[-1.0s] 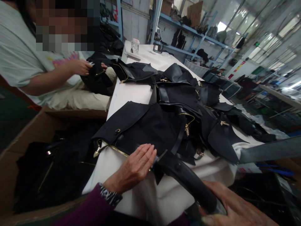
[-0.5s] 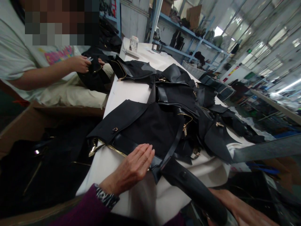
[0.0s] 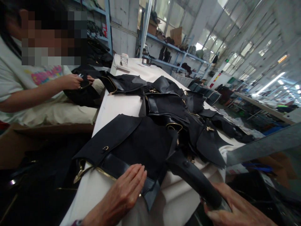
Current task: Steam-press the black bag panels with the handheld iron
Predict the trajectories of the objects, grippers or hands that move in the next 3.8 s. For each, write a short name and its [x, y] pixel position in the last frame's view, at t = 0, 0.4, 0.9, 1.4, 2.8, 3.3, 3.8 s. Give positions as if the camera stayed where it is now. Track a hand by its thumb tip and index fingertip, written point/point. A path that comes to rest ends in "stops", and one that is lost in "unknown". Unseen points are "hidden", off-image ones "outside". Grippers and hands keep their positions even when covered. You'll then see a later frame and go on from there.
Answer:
black handheld iron: [195, 178] [192, 164] [217, 181] [198, 190] hidden hidden hidden
black bag panel with gold zipper: [129, 154] [131, 162] [126, 157] [125, 160] [126, 157] [134, 164] [126, 204]
left hand: [138, 184]/[148, 173] [133, 201]/[146, 187] [104, 192]/[120, 182] [146, 198]/[154, 180] [125, 129]/[127, 130] [126, 125]/[131, 125] [129, 159]/[137, 143]
right hand: [210, 211]/[205, 205] [196, 183]/[198, 186] [232, 209]/[222, 196] [217, 223]/[210, 210] unknown

